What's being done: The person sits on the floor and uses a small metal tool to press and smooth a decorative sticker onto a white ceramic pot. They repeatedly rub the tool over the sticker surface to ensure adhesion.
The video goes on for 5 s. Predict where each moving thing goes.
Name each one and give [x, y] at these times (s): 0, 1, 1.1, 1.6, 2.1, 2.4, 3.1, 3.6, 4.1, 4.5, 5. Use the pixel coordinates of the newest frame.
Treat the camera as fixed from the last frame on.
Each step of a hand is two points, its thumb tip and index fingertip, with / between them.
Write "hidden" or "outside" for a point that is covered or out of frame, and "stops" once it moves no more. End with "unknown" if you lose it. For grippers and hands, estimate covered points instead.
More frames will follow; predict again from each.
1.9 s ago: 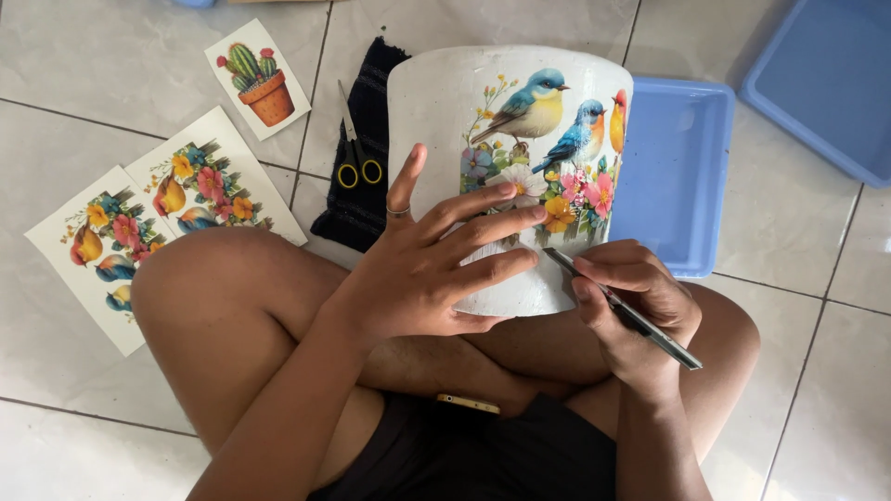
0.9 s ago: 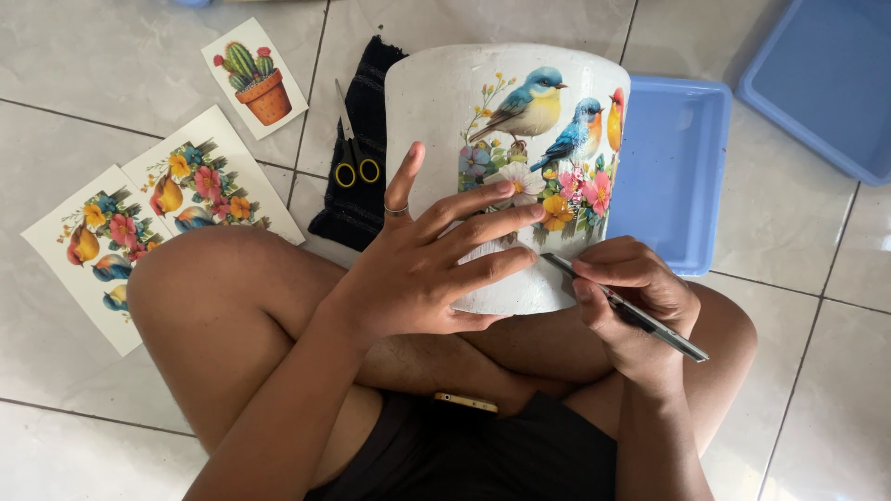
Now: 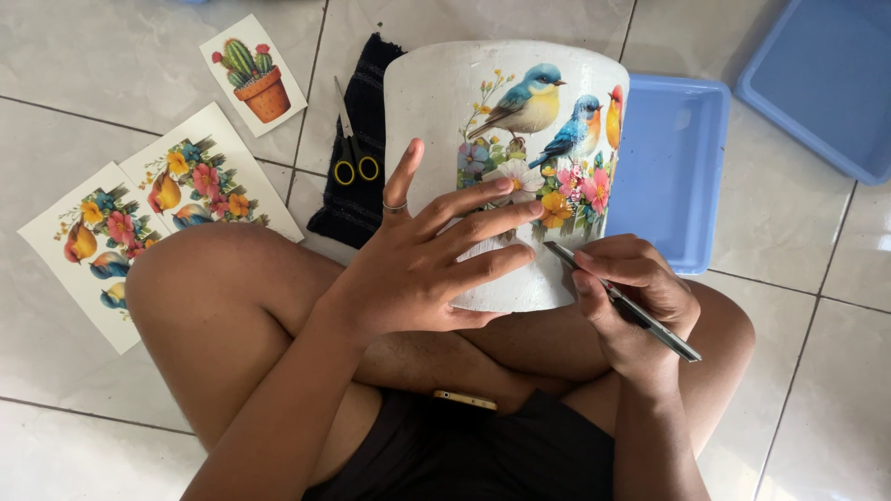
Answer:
metal craft knife: [622, 301] [625, 302] [623, 301] [630, 300] [619, 300] [616, 300] [576, 331] [629, 308] [623, 291] stops
left hand: [509, 309]/[524, 254] [512, 307]/[526, 254] [512, 306]/[525, 254] [507, 310]/[523, 256] [513, 299]/[541, 231] [513, 307]/[538, 232] [529, 299]/[536, 231] [514, 308]/[536, 233] stops
right hand: [581, 274]/[585, 269] [582, 274]/[587, 268] [581, 275]/[586, 269] [590, 272]/[595, 266] [585, 268]/[591, 258] [583, 266]/[588, 259] [562, 282]/[567, 281] [593, 274]/[602, 263] [585, 265]/[591, 254] stops

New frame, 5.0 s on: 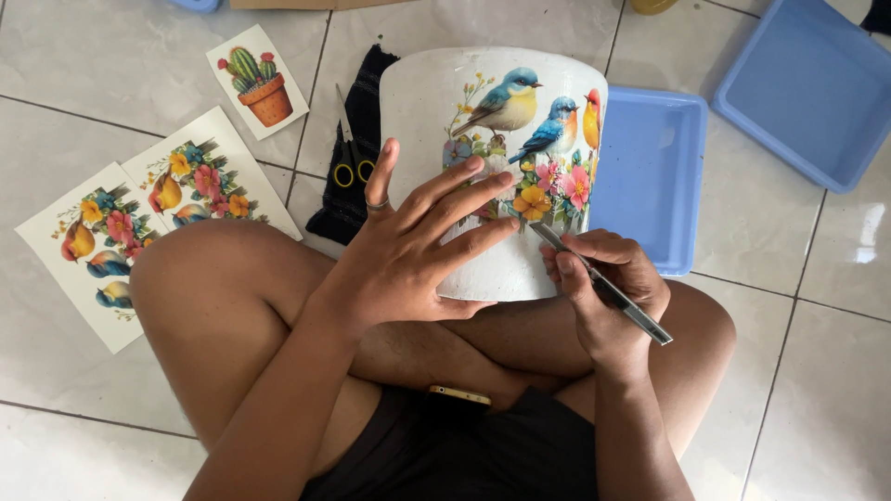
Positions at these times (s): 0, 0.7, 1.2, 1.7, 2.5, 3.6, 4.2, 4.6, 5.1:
metal craft knife: [600, 283] [600, 281] [573, 302] [629, 267] [609, 254] [615, 247] [620, 241] stops
left hand: [504, 297]/[518, 218] [502, 298]/[520, 217] [494, 298]/[510, 222] [486, 300]/[516, 220] [494, 295]/[518, 223] stops
right hand: [565, 258]/[571, 247] [565, 255]/[571, 243] [543, 263]/[555, 258] [579, 236]/[583, 232] [563, 243]/[563, 233] [569, 240]/[569, 231] [575, 241]/[575, 227] stops

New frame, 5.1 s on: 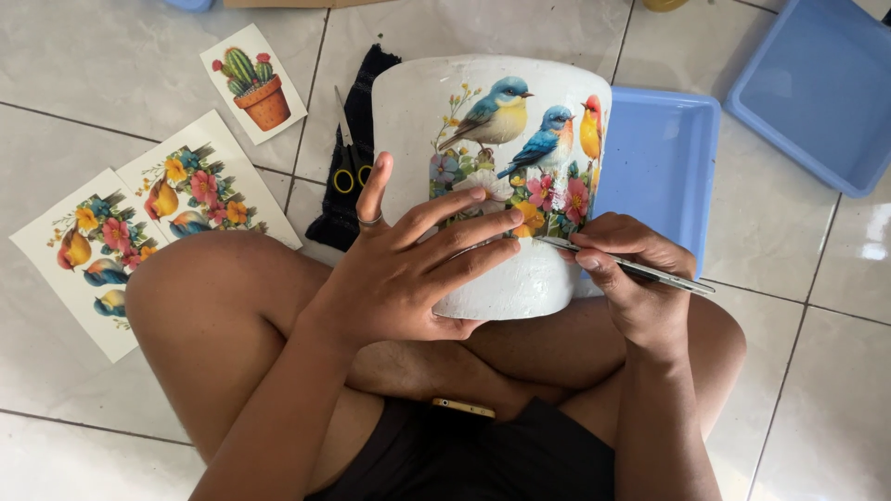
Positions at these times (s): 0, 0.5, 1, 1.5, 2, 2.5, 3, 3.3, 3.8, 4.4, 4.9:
metal craft knife: [625, 264] [615, 307] [558, 327] [547, 346] [558, 321] [585, 309] [573, 326] [562, 336] [582, 333] [569, 330] [560, 369]
left hand: [498, 312]/[518, 242] [493, 308]/[516, 244] [493, 298]/[519, 240] [484, 300]/[513, 234] [483, 289]/[502, 235] [483, 296]/[507, 235] [485, 291]/[505, 239] [484, 303]/[505, 241] [480, 311]/[505, 244] [478, 306]/[500, 248] [478, 309]/[523, 267]
right hand: [581, 256]/[582, 243] [574, 260]/[580, 260] [549, 275]/[553, 278] [529, 275]/[535, 283] [530, 280]/[541, 280] [552, 279]/[556, 275] [546, 280]/[553, 281] [544, 287]/[550, 291] [554, 295]/[559, 280] [536, 293]/[541, 282] [525, 331]/[529, 319]

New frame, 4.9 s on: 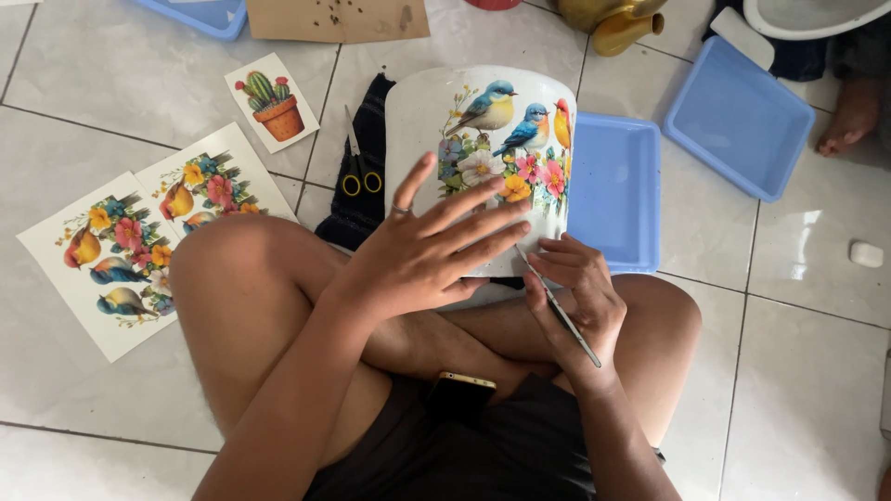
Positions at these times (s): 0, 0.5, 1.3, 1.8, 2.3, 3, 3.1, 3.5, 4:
white pot with bird sticker: [479, 171] [481, 174] [490, 188] [490, 188] [490, 188] [490, 188] [490, 188] [491, 181] [485, 179]
metal craft knife: [558, 305] [614, 319] [619, 301] [624, 289] [623, 293] [621, 301] [615, 305] [587, 279] [574, 275]
left hand: [482, 276]/[524, 224] [502, 290]/[503, 284] [522, 229]/[529, 225] unknown
right hand: [527, 278]/[531, 266] [595, 293]/[592, 284] [606, 268]/[596, 267] [608, 254]/[589, 259] [611, 253]/[594, 256] [610, 276]/[610, 262] [603, 278]/[606, 264] [566, 261]/[567, 251] [549, 260]/[549, 244]

